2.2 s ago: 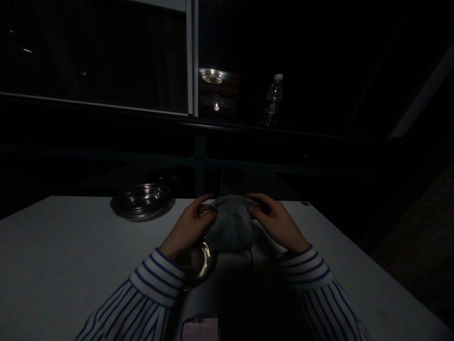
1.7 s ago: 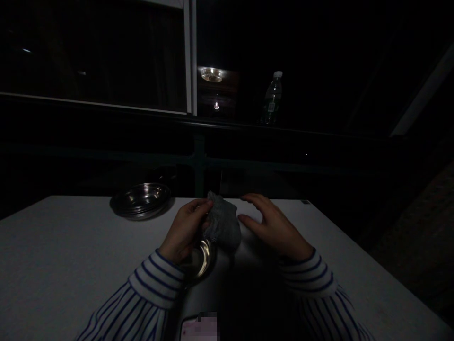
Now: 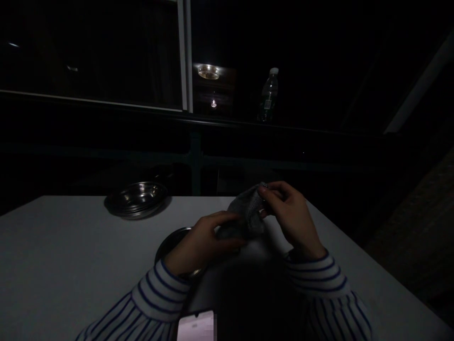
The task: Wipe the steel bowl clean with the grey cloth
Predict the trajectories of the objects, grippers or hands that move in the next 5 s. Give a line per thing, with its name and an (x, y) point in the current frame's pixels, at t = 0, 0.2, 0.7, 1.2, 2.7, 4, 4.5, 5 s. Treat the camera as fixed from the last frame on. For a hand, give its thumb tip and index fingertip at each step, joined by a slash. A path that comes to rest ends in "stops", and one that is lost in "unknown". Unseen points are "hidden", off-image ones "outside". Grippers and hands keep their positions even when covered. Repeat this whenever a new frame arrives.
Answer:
grey cloth: (245, 210) (242, 209) (234, 238) (224, 238) (225, 231) (243, 221) (256, 226) (239, 226)
left hand: (246, 244)/(247, 220) (247, 234)/(251, 226) (230, 211)/(228, 215) (232, 209)/(231, 202) (205, 204)/(199, 193) (202, 209)/(203, 212) (235, 220)/(234, 210) (223, 200)/(234, 202)
right hand: (259, 187)/(262, 191) (258, 186)/(262, 191) (242, 209)/(243, 214) (228, 225)/(234, 226) (264, 209)/(260, 204) (277, 191)/(276, 195) (270, 193)/(264, 197) (254, 200)/(250, 202)

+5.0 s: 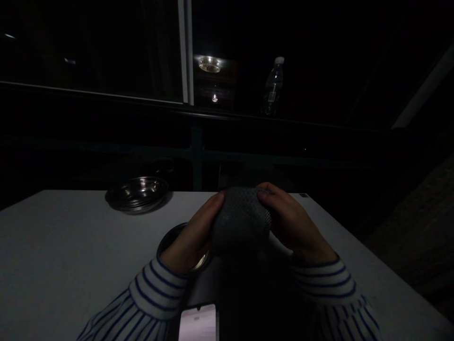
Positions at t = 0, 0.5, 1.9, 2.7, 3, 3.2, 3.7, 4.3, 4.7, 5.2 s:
grey cloth: (241, 221) (234, 219) (246, 234) (239, 241) (229, 249) (227, 245) (216, 229) (218, 236) stops
small steel bowl: (184, 249) (184, 249) (189, 251) (183, 260) (186, 255) (196, 252) (190, 244) (196, 243) (185, 249) (186, 245)
left hand: (225, 194)/(237, 197) (224, 200)/(219, 199) (198, 278)/(203, 274) (185, 247)/(191, 251) (187, 237)/(191, 238) (188, 237)/(194, 234) (191, 246)/(201, 244) (192, 247)/(201, 240) (184, 247)/(193, 243) (185, 240)/(194, 238)
right hand: (258, 194)/(253, 197) (253, 203)/(249, 200) (244, 214)/(240, 211) (245, 223)/(239, 220) (236, 235)/(231, 226) (226, 241)/(223, 229) (207, 264)/(201, 244) (203, 265)/(197, 248) (195, 276)/(187, 256) (197, 266)/(192, 246)

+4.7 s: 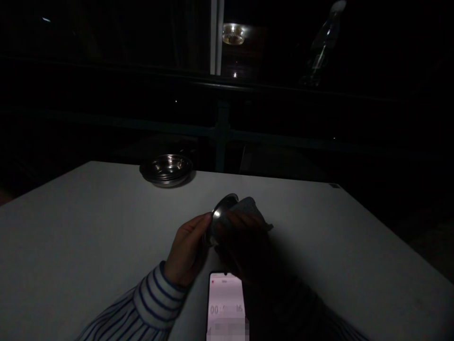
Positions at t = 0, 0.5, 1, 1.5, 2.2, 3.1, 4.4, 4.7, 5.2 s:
grey cloth: (245, 213) (244, 210) (243, 207) (236, 214) (245, 212) (237, 203) (245, 207) stops
right hand: (224, 243)/(218, 225) (226, 235)/(222, 217) (226, 232)/(224, 215) (233, 237)/(228, 218) (239, 237)/(232, 220) (227, 230)/(220, 212) (236, 235)/(231, 216) (230, 237)/(222, 223) (229, 241)/(220, 226)

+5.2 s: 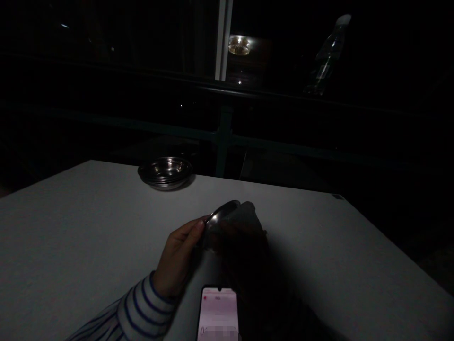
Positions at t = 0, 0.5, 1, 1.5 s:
small steel bowl: (220, 222) (223, 230) (224, 232) (221, 235)
left hand: (207, 223)/(216, 216) (211, 229)/(221, 219) (215, 232)/(227, 223) (215, 231)/(227, 223)
right hand: (225, 252)/(216, 236) (229, 250)/(226, 228) (228, 254)/(221, 235) (228, 252)/(221, 232)

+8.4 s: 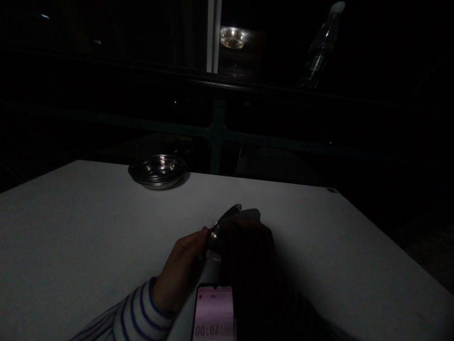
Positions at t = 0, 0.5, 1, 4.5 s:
left hand: (212, 228)/(226, 235) (212, 227)/(228, 241) (217, 236)/(228, 241) (220, 237)/(232, 241)

